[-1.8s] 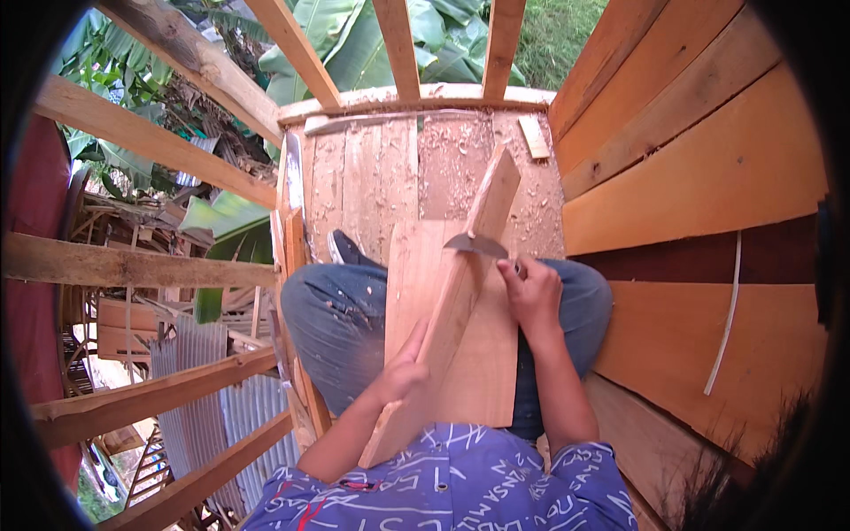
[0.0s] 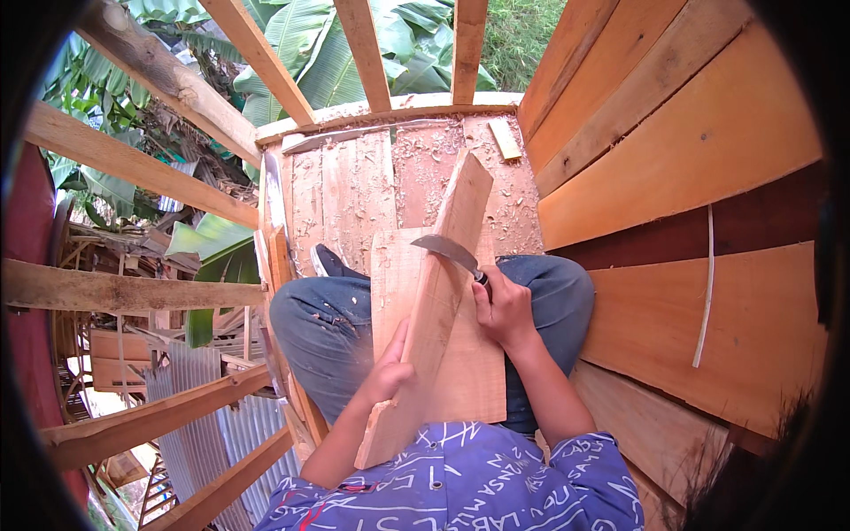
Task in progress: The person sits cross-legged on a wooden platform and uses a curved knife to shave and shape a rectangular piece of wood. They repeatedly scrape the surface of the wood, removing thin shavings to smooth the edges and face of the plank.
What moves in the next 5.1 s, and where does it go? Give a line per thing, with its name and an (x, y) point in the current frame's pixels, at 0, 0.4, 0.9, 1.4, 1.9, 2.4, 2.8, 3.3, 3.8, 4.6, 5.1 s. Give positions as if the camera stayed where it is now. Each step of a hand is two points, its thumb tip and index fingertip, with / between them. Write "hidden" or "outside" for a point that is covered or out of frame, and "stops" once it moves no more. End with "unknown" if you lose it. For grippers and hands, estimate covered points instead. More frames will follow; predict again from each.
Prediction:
narrow wooden plank: (436, 305) (434, 310) (439, 311) (423, 322) (429, 318) (439, 309) (444, 320) (456, 329) (437, 318) (422, 307) (429, 324)
curved knife: (457, 252) (470, 241) (459, 270) (460, 260) (468, 258) (489, 216) (477, 286) (527, 211) (501, 241) (520, 236) (459, 309)
left hand: (410, 375)/(408, 320) (410, 369)/(416, 308) (422, 366)/(431, 308) (421, 368)/(421, 307) (426, 372)/(425, 306) (431, 379)/(433, 309) (429, 383)/(436, 313) (436, 394)/(447, 328) (425, 376)/(425, 313) (421, 369)/(414, 305) (431, 376)/(423, 313)
right hand: (473, 284)/(478, 273) (482, 278)/(489, 269) (473, 293)/(483, 286) (471, 291)/(478, 281) (469, 289)/(482, 293) (493, 249)/(509, 266) (484, 299)/(504, 309) (528, 236)/(536, 258) (503, 258)/(519, 271) (509, 259)/(517, 280) (486, 316)/(501, 327)

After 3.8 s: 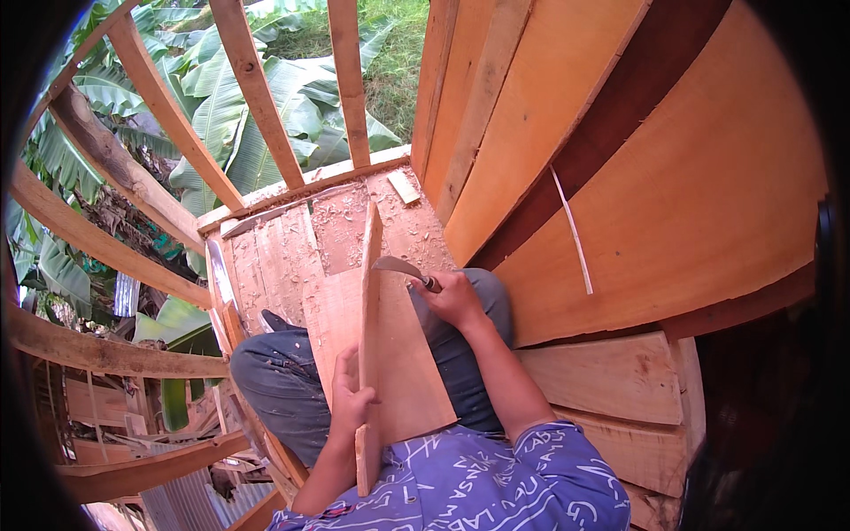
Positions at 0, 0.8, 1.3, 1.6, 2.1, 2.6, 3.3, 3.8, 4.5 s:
curved knife: (408, 268) (412, 254) (386, 332) (397, 317) (398, 292) (405, 324) (398, 315) (399, 300) (397, 310)
left hand: (373, 395)/(359, 342) (368, 389)/(349, 338) (378, 394)/(357, 342) (383, 390)/(364, 335) (391, 375)/(366, 332) (381, 391)/(362, 339) stops
right hand: (413, 281)/(432, 290) (408, 274)/(423, 291) (411, 332)/(428, 339) (422, 324)/(435, 329) (410, 300)/(426, 314) (423, 327)/(440, 336) (427, 304)/(440, 313) (428, 285)/(441, 295) (429, 308)/(435, 310)

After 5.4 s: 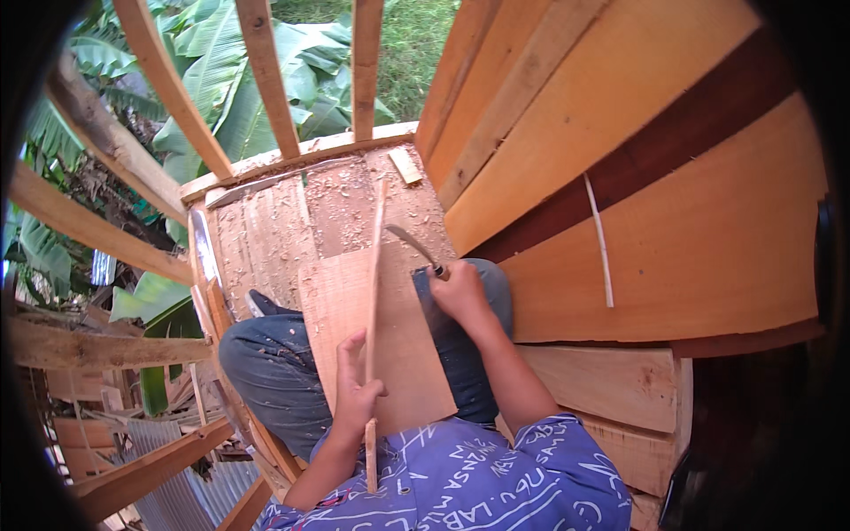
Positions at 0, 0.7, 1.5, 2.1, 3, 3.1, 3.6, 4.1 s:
curved knife: (418, 247) (379, 301) (394, 294) (397, 267) (379, 295) (377, 300) (378, 277) (412, 189)
right hand: (427, 274)/(432, 280) (419, 306)/(424, 303) (436, 297)/(444, 296) (428, 276)/(439, 267) (407, 302)/(414, 305) (404, 307)/(412, 308) (404, 282)/(415, 277) (426, 224)/(434, 232)

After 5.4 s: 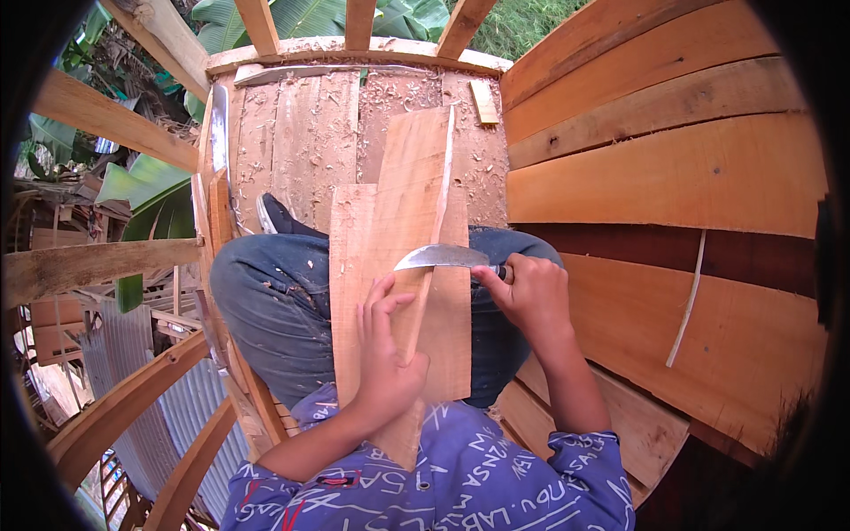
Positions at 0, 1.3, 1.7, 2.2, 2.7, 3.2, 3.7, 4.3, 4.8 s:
curved knife: (456, 256) (468, 241) (459, 245) (466, 248) (470, 244) (464, 239) (464, 241) (456, 246) (494, 206)
right hand: (472, 269)/(515, 283) (492, 266)/(525, 283) (498, 302)/(495, 286) (513, 284)/(509, 271) (506, 287)/(500, 285) (497, 296)/(492, 288) (496, 292)/(493, 283) (491, 292)/(487, 279) (507, 269)/(501, 265)

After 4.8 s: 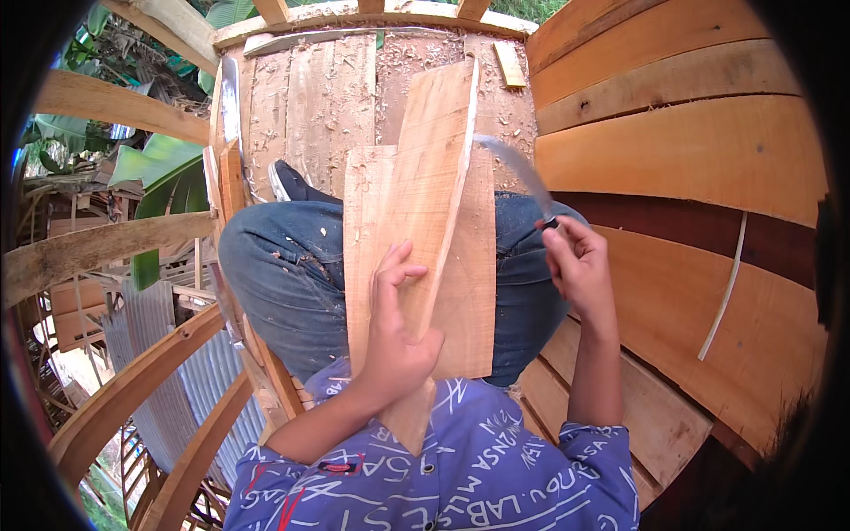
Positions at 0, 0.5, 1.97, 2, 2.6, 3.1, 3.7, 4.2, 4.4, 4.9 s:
narrow wooden plank: (420, 236) (394, 232) (426, 233) (426, 233) (437, 241) (444, 250) (440, 255) (435, 259) (434, 261) (424, 259)
curved knife: (523, 170) (483, 191) (488, 189) (493, 183) (494, 220) (568, 175) (508, 220) (497, 219) (484, 233) (476, 231)
left hand: (419, 329)/(422, 273) (395, 318)/(387, 245) (425, 321)/(428, 268) (425, 322)/(427, 269) (428, 325)/(428, 295) (439, 329)/(437, 306) (437, 331)/(437, 310) (429, 332)/(431, 313) (428, 332)/(429, 314) (422, 328)/(422, 310)
right hand: (537, 239)/(530, 235) (471, 251)/(471, 257) (506, 197)/(541, 223) (513, 191)/(545, 220) (511, 240)/(550, 268) (572, 203)/(598, 240) (520, 240)/(554, 262) (507, 245)/(536, 267) (509, 239)/(535, 264) (501, 236)/(526, 259)

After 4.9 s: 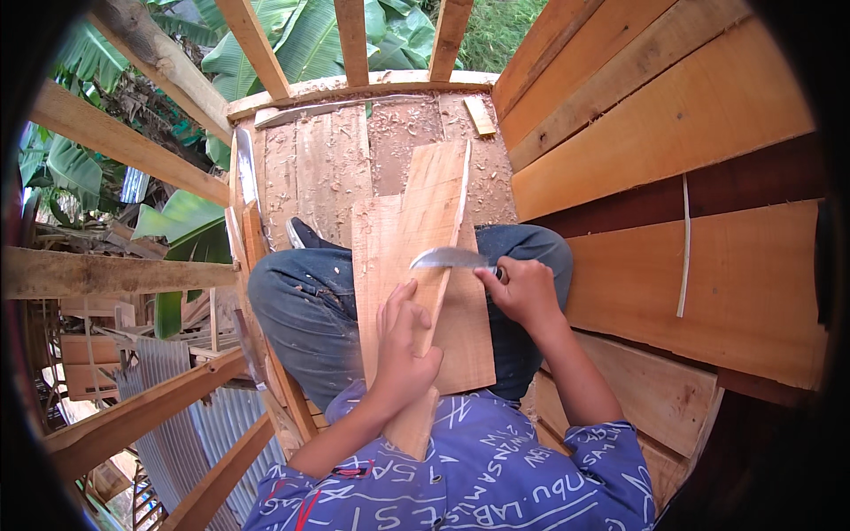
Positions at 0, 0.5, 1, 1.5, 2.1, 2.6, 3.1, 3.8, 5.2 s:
narrow wooden plank: (420, 284) (418, 280) (412, 276) (412, 285) (402, 281) (395, 258) (396, 248) (416, 273) (418, 288)
curved knife: (462, 259) (467, 243) (451, 246) (446, 268) (456, 232) (452, 225) (459, 216) (479, 204) (463, 302)
left hand: (425, 344)/(422, 326) (425, 343)/(418, 322) (415, 345)/(406, 322) (415, 350)/(407, 328) (404, 345)/(390, 319) (396, 308)/(384, 275) (387, 295)/(385, 257) (417, 329)/(417, 300) (398, 371)/(390, 347)
right hand: (483, 259)/(510, 278) (479, 257)/(513, 275) (471, 254)/(492, 267) (470, 270)/(489, 277) (468, 256)/(485, 264) (465, 253)/(484, 263) (471, 247)/(487, 260) (465, 229)/(474, 249) (495, 308)/(499, 307)

